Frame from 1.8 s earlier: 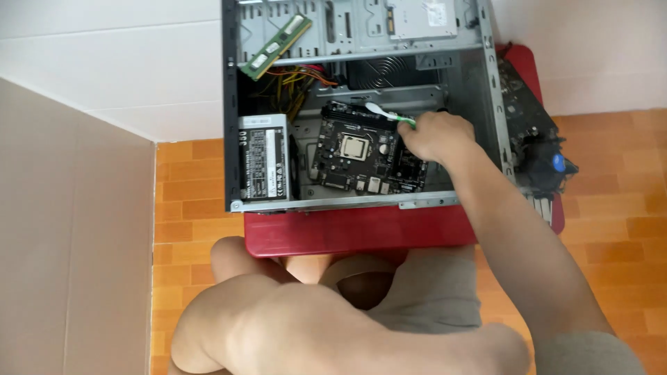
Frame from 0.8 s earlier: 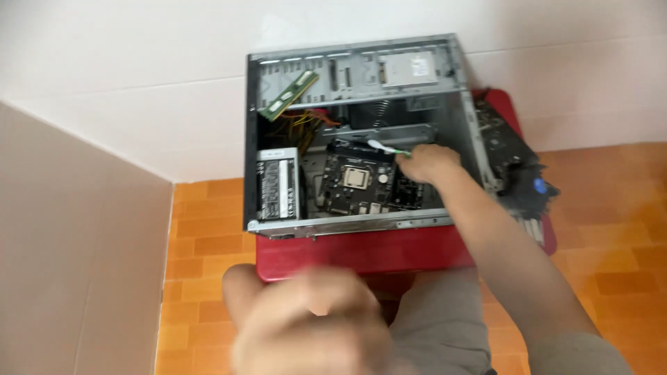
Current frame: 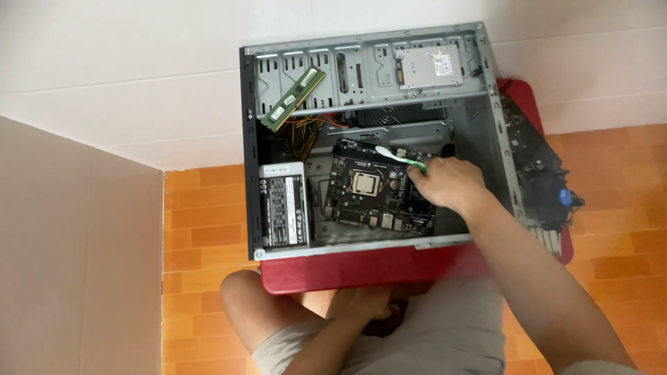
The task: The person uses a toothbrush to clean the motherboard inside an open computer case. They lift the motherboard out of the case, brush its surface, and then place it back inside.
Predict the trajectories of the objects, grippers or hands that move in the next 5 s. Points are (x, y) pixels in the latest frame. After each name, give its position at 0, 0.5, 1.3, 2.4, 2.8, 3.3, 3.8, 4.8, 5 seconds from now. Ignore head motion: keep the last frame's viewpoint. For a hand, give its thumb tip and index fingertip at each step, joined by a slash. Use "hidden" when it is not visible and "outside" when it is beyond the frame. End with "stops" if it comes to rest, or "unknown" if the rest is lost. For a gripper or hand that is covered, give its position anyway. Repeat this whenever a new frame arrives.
green and white toothbrush: (406, 161) (416, 163) (451, 126) (436, 153) (440, 152) (441, 148) (438, 151) (445, 120) (453, 114)
black motherboard: (382, 187) (382, 187) (382, 187) (389, 179) (393, 184) (401, 170) (407, 168) (364, 139) (367, 131)
left hand: (397, 312)/(396, 292) (392, 299)/(388, 279) (388, 297)/(388, 290) (363, 178)/(340, 159) (366, 176)/(347, 170) (367, 151)/(361, 158) (380, 153)/(376, 148) (309, 130)/(293, 119) (312, 111)/(301, 103)
right hand: (411, 166)/(432, 183) (422, 175)/(437, 185) (453, 138)/(470, 158) (421, 171)/(456, 158) (414, 165)/(453, 157) (427, 160)/(456, 155) (421, 166)/(455, 156) (431, 142)/(433, 146) (434, 134)/(441, 138)

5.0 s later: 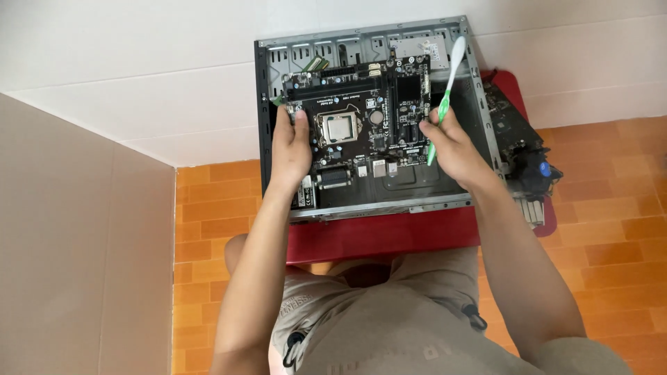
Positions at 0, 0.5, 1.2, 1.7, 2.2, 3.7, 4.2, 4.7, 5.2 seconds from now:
green and white toothbrush: (446, 99) (420, 110) (425, 113) (443, 103) (450, 104) (409, 117) (395, 116) (399, 101) (391, 108)
black motherboard: (359, 122) (352, 75) (358, 98) (365, 103) (369, 105) (376, 112) (374, 112) (377, 114) (379, 116)
left hand: (301, 104)/(288, 95) (284, 76)/(265, 73) (290, 96)/(283, 77) (296, 105)/(300, 90) (304, 106)/(307, 95) (318, 109)/(324, 104) (317, 107)/(324, 102) (319, 110)/(326, 104) (322, 110)/(331, 108)
right hand: (426, 120)/(434, 124) (425, 121)/(422, 135) (429, 119)/(428, 141) (444, 115)/(437, 139) (448, 122)/(434, 133) (414, 127)/(413, 151) (395, 127)/(394, 154) (400, 114)/(393, 142) (396, 119)/(388, 142)

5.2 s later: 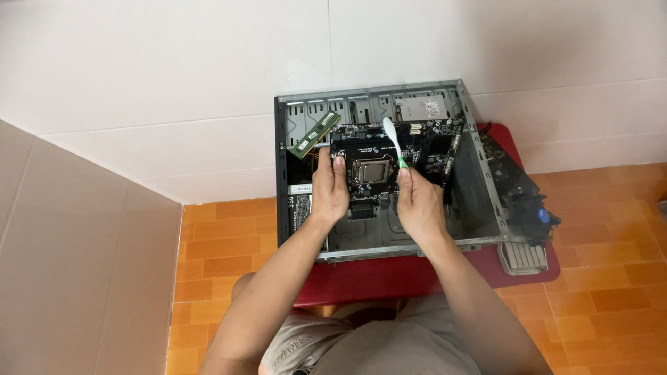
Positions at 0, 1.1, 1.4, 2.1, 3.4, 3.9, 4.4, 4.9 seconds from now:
green and white toothbrush: (401, 160) (411, 171) (395, 181) (433, 175) (437, 169) (420, 183) (437, 168) (423, 181)
black motherboard: (390, 167) (380, 148) (376, 148) (372, 143) (376, 149) (372, 145) (374, 149) (376, 151)
left hand: (338, 161)/(345, 158) (321, 154)/(325, 147) (319, 154)/(322, 144) (315, 158)/(310, 146) (320, 155)/(313, 143) (315, 156)/(308, 143) (316, 152)/(321, 148) (318, 151)/(327, 154)
right hand: (406, 170)/(398, 190) (413, 181)/(414, 210) (399, 192)/(403, 216) (441, 184)/(440, 209) (445, 176)/(447, 203) (436, 188)/(435, 212) (439, 177)/(436, 202) (431, 185)/(432, 211)

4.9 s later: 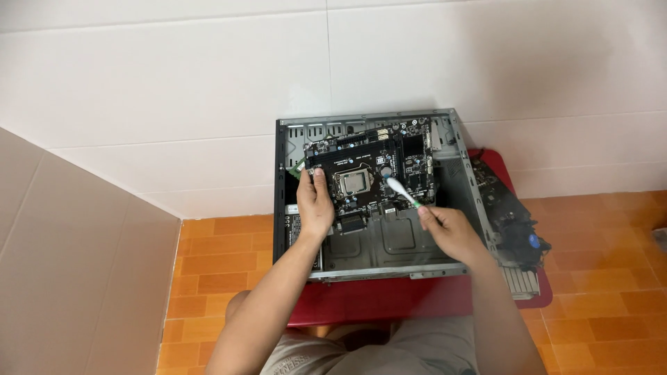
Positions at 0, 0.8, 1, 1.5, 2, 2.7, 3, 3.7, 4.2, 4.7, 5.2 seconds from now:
green and white toothbrush: (416, 204) (426, 194) (444, 185) (451, 183) (434, 188) (429, 189) (420, 200) (420, 200) (424, 199) (439, 189) (417, 203)
black motherboard: (371, 174) (371, 174) (374, 175) (379, 181) (376, 179) (377, 179) (373, 176) (362, 163) (361, 163) (362, 162) (369, 172)
left hand: (315, 173)/(324, 175) (315, 178)/(320, 169) (317, 174)/(326, 166) (324, 175)/(333, 172) (323, 173)/(333, 172) (324, 172)/(334, 168) (318, 176)/(327, 171) (306, 171)/(313, 167) (305, 169)/(312, 168) (305, 167)/(315, 171) (314, 177)/(319, 171)
right hand: (423, 208)/(424, 233) (434, 200)/(430, 225) (449, 193)/(440, 217) (452, 191)/(444, 214) (440, 195)/(437, 219) (436, 196)/(431, 216) (427, 206)/(428, 227) (428, 205)/(431, 232) (430, 201)/(439, 233) (441, 196)/(438, 222) (421, 209)/(427, 231)

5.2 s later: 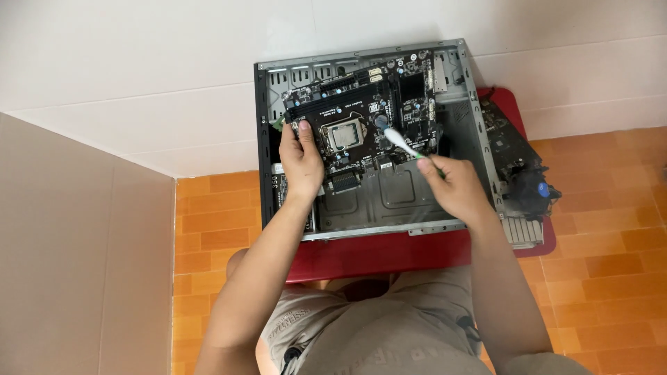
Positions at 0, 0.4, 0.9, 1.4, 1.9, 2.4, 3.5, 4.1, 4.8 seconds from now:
green and white toothbrush: (417, 155) (418, 155) (422, 149) (378, 146) (422, 137) (366, 147) (422, 122) (393, 164) (386, 148)
black motherboard: (364, 122) (371, 132) (374, 138) (379, 142) (373, 136) (379, 140) (373, 138) (367, 132) (372, 137)
left hand: (301, 130)/(307, 122) (309, 124)/(319, 121) (318, 131)/(326, 132) (320, 132)/(329, 133) (317, 131)/(325, 136) (318, 131)/(328, 132) (314, 132)/(322, 139) (301, 129)/(313, 134) (315, 132)/(322, 137)
right hand: (421, 162)/(428, 186) (422, 159)/(429, 186) (429, 155)/(428, 170) (388, 158)/(384, 167) (426, 149)/(421, 161) (377, 155)/(372, 167) (423, 139)/(410, 150) (401, 175)/(397, 186) (394, 161)/(392, 174)

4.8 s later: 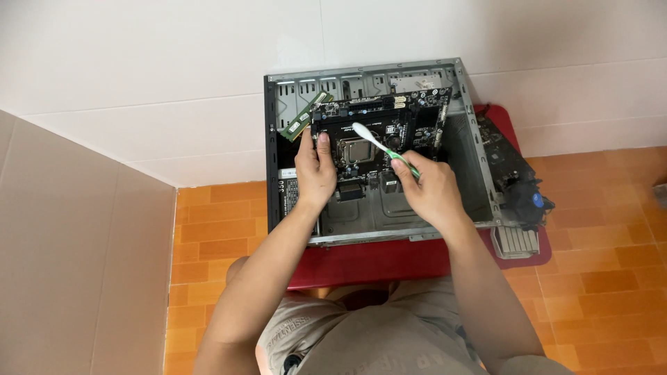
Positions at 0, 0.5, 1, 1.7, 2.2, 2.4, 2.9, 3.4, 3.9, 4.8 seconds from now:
green and white toothbrush: (390, 153) (379, 152) (419, 143) (378, 151) (395, 151) (381, 154) (406, 138) (400, 146) (398, 153) (408, 155)
black motherboard: (376, 143) (376, 143) (376, 140) (381, 147) (377, 139) (380, 145) (379, 143) (374, 137) (368, 133) (326, 100)
left hand: (322, 137)/(329, 142) (321, 137)/(329, 143) (321, 138)/(328, 143) (326, 138)/(334, 142) (321, 134)/(330, 138) (324, 138)/(332, 142) (325, 138)/(331, 140) (317, 135)/(325, 140) (308, 131)/(318, 137) (267, 137)/(265, 121)
right hand: (397, 165)/(395, 178) (384, 165)/(380, 176) (421, 156)/(416, 167) (383, 162)/(380, 173) (397, 163)/(393, 172) (384, 164)/(379, 175) (407, 149)/(399, 161) (402, 158)/(399, 169) (405, 163)/(411, 181) (409, 161)/(419, 182)

